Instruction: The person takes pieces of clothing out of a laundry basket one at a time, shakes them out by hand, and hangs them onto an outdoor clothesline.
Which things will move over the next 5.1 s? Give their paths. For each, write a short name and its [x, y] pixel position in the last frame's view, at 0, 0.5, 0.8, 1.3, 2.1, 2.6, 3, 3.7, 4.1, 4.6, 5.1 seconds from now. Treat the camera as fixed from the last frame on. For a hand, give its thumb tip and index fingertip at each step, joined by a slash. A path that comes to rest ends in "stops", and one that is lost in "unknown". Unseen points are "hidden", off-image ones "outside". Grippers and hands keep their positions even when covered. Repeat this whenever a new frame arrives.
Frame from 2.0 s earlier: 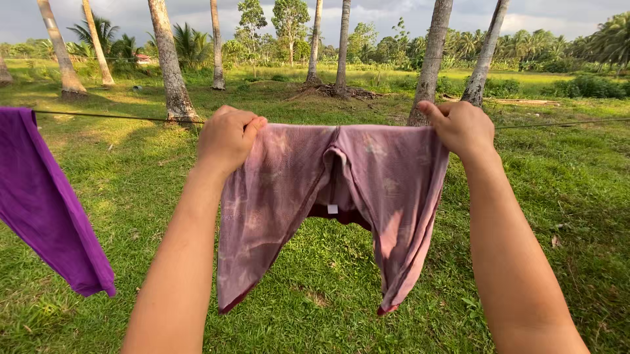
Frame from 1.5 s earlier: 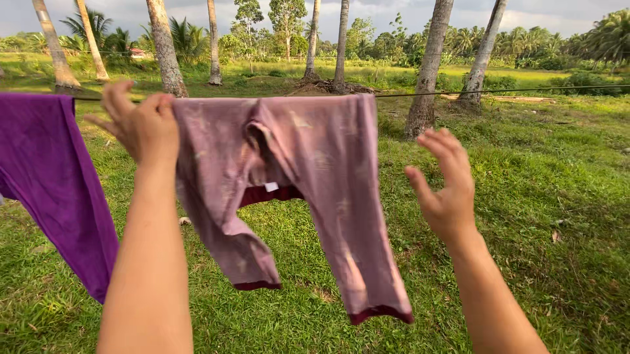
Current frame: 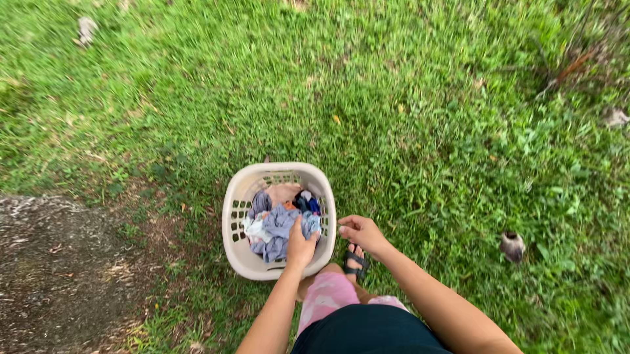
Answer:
peach pants: [282, 193] [282, 193] [282, 193] [284, 171] [295, 236] [334, 314] [489, 206] outside [610, 165] [600, 99] [623, 123]
left hand: [318, 232]/[300, 214] [318, 287]/[303, 272] [318, 276]/[304, 264] [319, 264]/[308, 253] [293, 240]/[304, 238] [340, 254]/[346, 240] [338, 241]/[341, 238] [542, 170]/[557, 123] [614, 119]/[596, 113] [553, 58]/[583, 49] [576, 108]/[596, 93]
right hand: [343, 230]/[341, 223] [328, 256]/[328, 255] [330, 214]/[329, 213] [318, 219]/[319, 215] [321, 303]/[307, 289] [357, 261]/[356, 226] [546, 203]/[559, 166] [629, 196]/[587, 158] [615, 144]/outside outside outside

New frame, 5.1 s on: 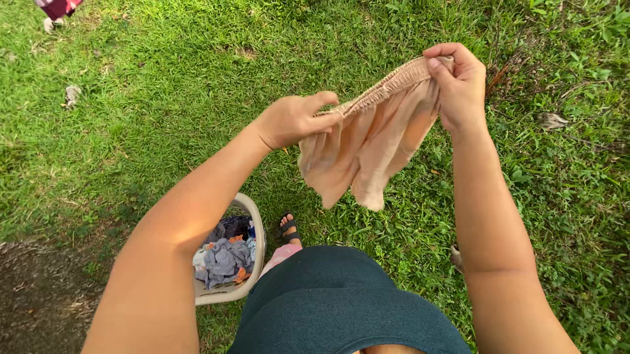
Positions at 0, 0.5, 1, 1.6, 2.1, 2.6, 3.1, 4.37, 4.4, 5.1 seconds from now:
peach pants: [369, 138] [355, 137] [340, 94] [281, 64] outside outside outside outside outside outside
left hand: [334, 127]/[339, 115] [274, 68]/[268, 63] [288, 94]/[310, 82] [207, 76]/[208, 47] unknown
right hand: [431, 57]/[429, 50] [419, 94]/[428, 77] [405, 80]/[387, 75] [339, 28]/outside outside outside outside outside outside [304, 182]/[313, 162]

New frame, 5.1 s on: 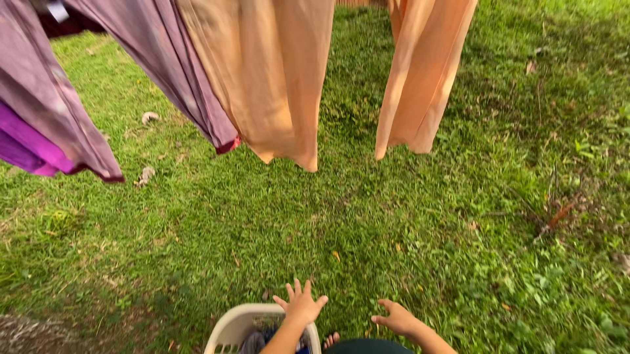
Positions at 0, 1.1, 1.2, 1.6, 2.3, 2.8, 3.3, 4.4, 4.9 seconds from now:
left hand: [325, 296]/[304, 279] outside outside outside outside outside outside [139, 334]/[145, 331] [285, 335]/[287, 333]
right hand: [368, 318]/[376, 297] outside outside outside outside outside outside outside outside/[290, 346]

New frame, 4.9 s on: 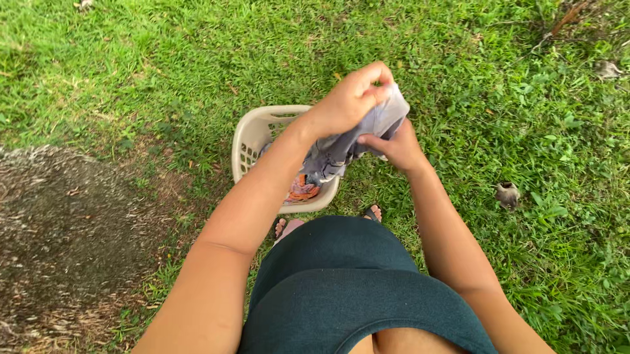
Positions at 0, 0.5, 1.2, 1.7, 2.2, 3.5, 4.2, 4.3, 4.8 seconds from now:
gray printed T-shirt: [354, 136] [326, 79] [386, 124] [361, 115] [368, 124] [384, 128] [387, 92] [386, 101] [382, 99]
left hand: [390, 91]/[388, 90] outside [347, 125]/[342, 108] [342, 101]/[357, 103] [377, 116]/[369, 115] [325, 149]/[328, 153] [380, 117]/[390, 134] [370, 101]/[383, 116] [335, 79]/[349, 90]
right hand: [360, 139]/[367, 114] [373, 160]/[381, 151] [404, 105]/[400, 92] [362, 123]/[371, 114] [390, 103]/[389, 99] [391, 83]/[388, 65] [420, 70]/[407, 58] [423, 79]/[408, 68] [452, 63]/[435, 55]

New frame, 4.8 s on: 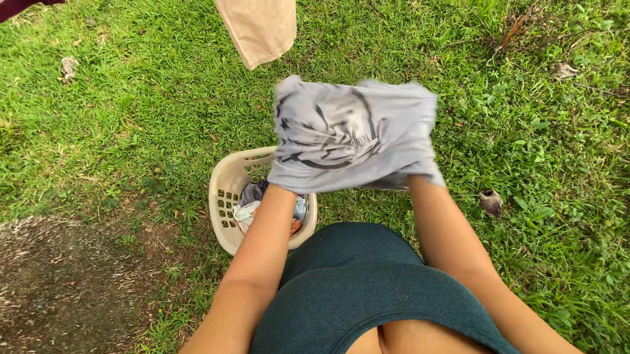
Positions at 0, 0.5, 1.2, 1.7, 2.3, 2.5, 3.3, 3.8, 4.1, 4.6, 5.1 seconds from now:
gray printed T-shirt: [352, 136] [358, 145] [370, 159] [345, 204] [372, 149] [377, 176] [493, 169] [521, 228] [535, 195] [519, 180] [526, 132]
left hand: [310, 121]/[324, 129] [272, 132]/[283, 134] [255, 136]/[262, 135] [324, 205]/[326, 204] [248, 140]/[263, 133] [291, 139]/[291, 134] [292, 96]/[323, 92] [488, 127]/[501, 116] [413, 197]/[405, 184] [477, 168]/[489, 122] [503, 108]/[495, 105]
right hand: [411, 98]/[395, 92] [465, 94]/[441, 92] [547, 94]/[519, 86] [391, 165]/[379, 165] [487, 139]/[457, 121] [479, 142]/[472, 146] outside/[619, 210] [582, 206]/[580, 198] outside/[602, 163] [511, 186]/[519, 160] [589, 92]/[616, 45]

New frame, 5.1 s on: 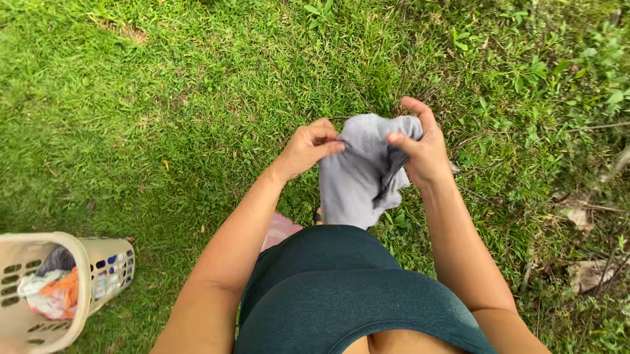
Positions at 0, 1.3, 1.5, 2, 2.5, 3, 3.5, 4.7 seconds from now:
gray printed T-shirt: [362, 167] [297, 99] [279, 76] [273, 62] [170, 34] outside outside outside
left hand: [344, 150]/[340, 148] [178, 50]/[199, 69] [135, 24]/[144, 17] [200, 105]/[210, 98] [78, 87]/[98, 79] outside outside outside
right hand: [386, 135]/[402, 99] outside/[414, 8] outside [313, 32]/[308, 32] outside outside outside outside

